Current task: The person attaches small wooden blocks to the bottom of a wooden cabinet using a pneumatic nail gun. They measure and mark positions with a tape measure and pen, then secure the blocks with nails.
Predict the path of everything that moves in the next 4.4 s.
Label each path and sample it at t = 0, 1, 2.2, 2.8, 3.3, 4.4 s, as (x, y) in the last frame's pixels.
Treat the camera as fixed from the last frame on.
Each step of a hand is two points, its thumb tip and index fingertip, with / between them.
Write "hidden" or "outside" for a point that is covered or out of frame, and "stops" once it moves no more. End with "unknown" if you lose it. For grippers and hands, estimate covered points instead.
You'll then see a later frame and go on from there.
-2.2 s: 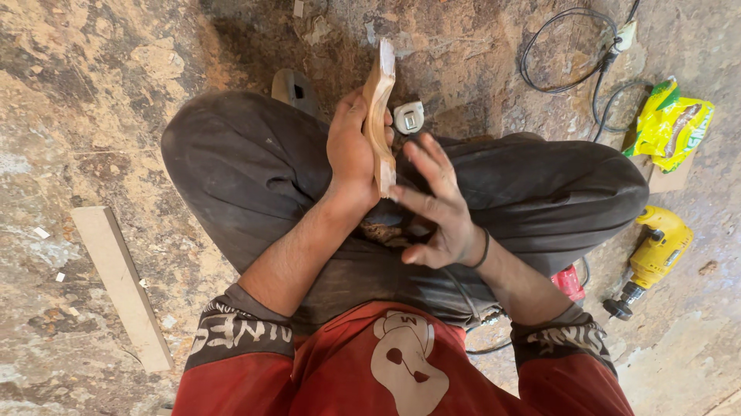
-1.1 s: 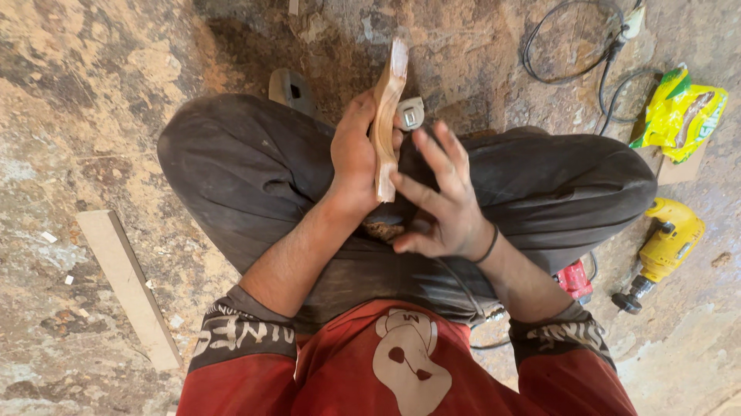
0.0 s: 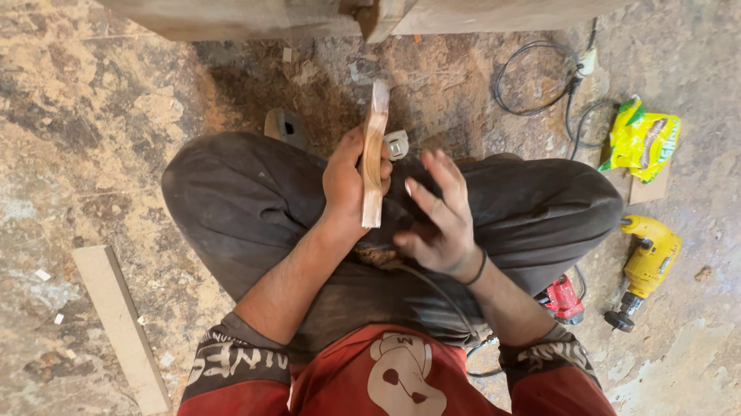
curved wooden handle block: (374, 154) (379, 160) (393, 178) (392, 181) (384, 173) (452, 68)
left hand: (357, 134)/(378, 125) (364, 137)/(384, 135) (380, 152)/(402, 147) (380, 154)/(402, 150) (373, 149)/(394, 144) (461, 104)/(443, 81)
right hand: (394, 236)/(407, 184) (425, 159)/(425, 115) (424, 187)/(429, 118) (417, 186)/(431, 114) (414, 196)/(437, 132) (469, 103)/(467, 91)

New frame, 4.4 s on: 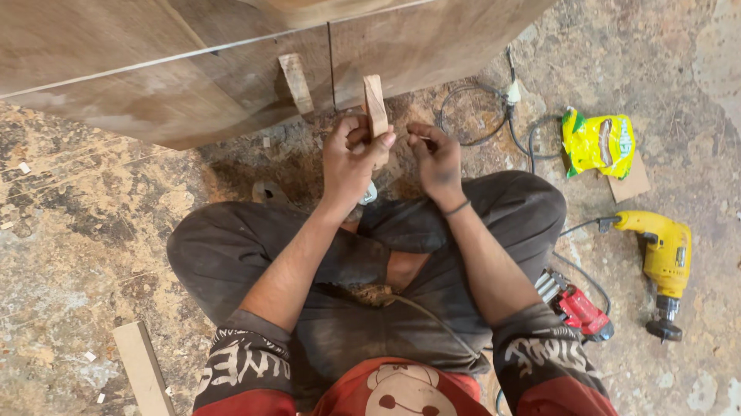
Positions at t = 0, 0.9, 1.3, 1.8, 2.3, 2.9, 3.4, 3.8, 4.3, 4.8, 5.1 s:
curved wooden handle block: (376, 112) (382, 120) (377, 127) (397, 155) (379, 136) (369, 88) (356, 74) (358, 73) (375, 66) stops
left hand: (389, 136)/(376, 124) (382, 150)/(361, 129) (382, 153)/(375, 130) (394, 175)/(391, 147) (381, 160)/(377, 139) (375, 115)/(369, 88) (363, 103)/(352, 72) (366, 102)/(355, 69) (379, 96)/(370, 64) stops
right hand: (411, 137)/(408, 129) (389, 168)/(397, 160) (402, 149)/(408, 130) (412, 135)/(415, 129) (467, 112)/(454, 129) (382, 164)/(401, 130) (352, 164)/(358, 161) (348, 168)/(355, 156) stops

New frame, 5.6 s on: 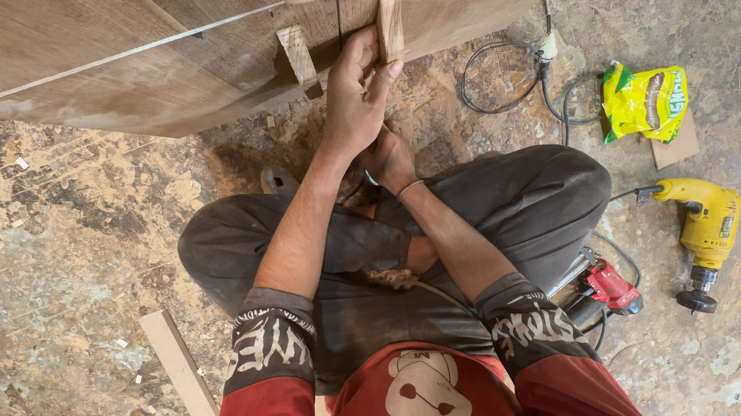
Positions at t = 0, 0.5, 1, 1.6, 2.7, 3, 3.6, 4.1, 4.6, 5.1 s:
red pneumatic nail gun: (606, 289) (606, 289) (606, 289) (603, 288) (607, 296) (659, 300) (587, 241) (466, 151) (455, 150) (452, 148)
right hand: (361, 144)/(368, 130) (382, 139)/(381, 135) (638, 230)/(657, 223) (600, 263)/(645, 277) (605, 277)/(597, 275) (625, 291)/(661, 272) (552, 162)/(571, 131) (481, 135)/(489, 94) (468, 144)/(478, 101) (459, 149)/(475, 100)

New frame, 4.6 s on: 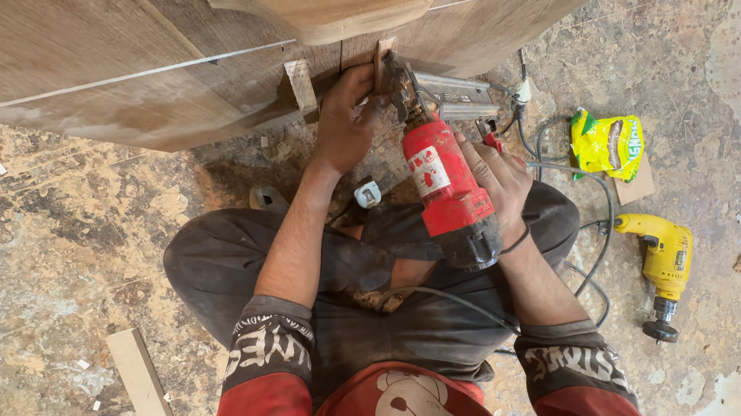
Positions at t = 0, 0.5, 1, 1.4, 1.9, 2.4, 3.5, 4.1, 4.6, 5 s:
red pneumatic nail gun: (445, 176) (441, 173) (442, 173) (441, 170) (439, 170) (441, 171) (555, 169) (614, 212) (591, 207) (600, 188)
small silver and blue tape measure: (367, 194) (367, 194) (367, 194) (367, 194) (367, 194) (367, 194) (367, 194) (381, 184) (394, 176) (410, 150)
left hand: (384, 98)/(383, 69) (379, 97)/(384, 71) (379, 99)/(383, 73) (379, 100)/(384, 72) (379, 99)/(383, 72) (377, 98)/(385, 72) (375, 123)/(354, 94) (376, 192)/(366, 166) (412, 181)/(391, 159) (398, 147)/(390, 140)
right hand: (451, 172)/(461, 135) (444, 176)/(459, 134) (440, 177)/(460, 135) (433, 174)/(455, 135) (431, 174)/(454, 135) (433, 175)/(455, 135) (548, 171)/(568, 147) (586, 219)/(596, 200) (570, 175)/(587, 167) (402, 159)/(399, 125)

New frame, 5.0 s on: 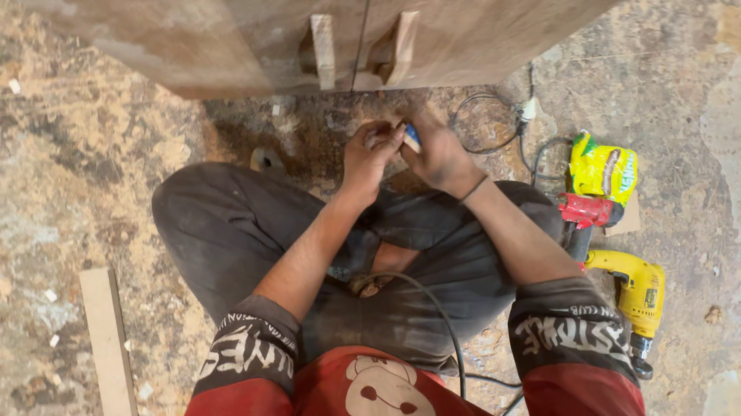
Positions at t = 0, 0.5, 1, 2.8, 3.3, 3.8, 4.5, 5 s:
small silver and blue tape measure: (410, 138) (394, 134) (427, 93) hidden hidden (437, 84) (445, 78) (443, 80)
left hand: (400, 137)/(393, 132) (383, 130)/(377, 135) (359, 79)/(354, 80) unknown
right hand: (400, 145)/(403, 112) (391, 137)/(399, 119) (424, 104)/(430, 84) unknown

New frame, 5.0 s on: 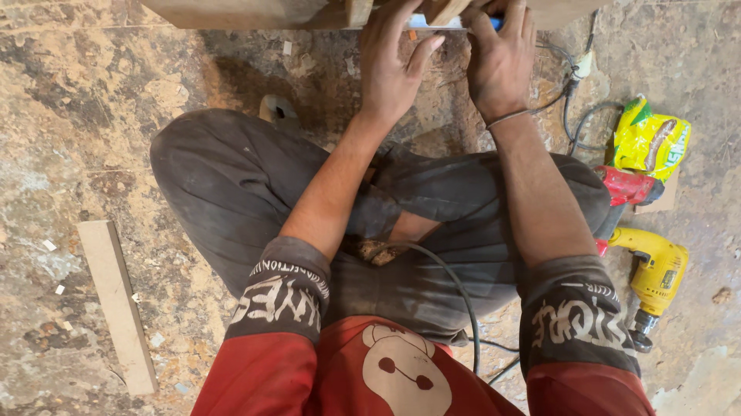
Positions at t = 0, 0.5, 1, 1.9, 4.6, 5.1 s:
red pneumatic nail gun: (625, 191) (625, 191) (611, 190) (630, 266) (411, 128) (411, 126)
small silver and blue tape measure: (492, 23) (427, 117) (448, 119) (448, 119) hidden hidden
left hand: (438, 40)/(416, 0) (412, 99)/(396, 86) (410, 153)/(400, 137) (419, 159)/(420, 140) unknown
right hand: (475, 40)/(471, 25) (421, 130)/(416, 122) (590, 207)/(616, 206) (639, 266)/(681, 240) (432, 130)/(442, 95) (433, 127)/(441, 93)

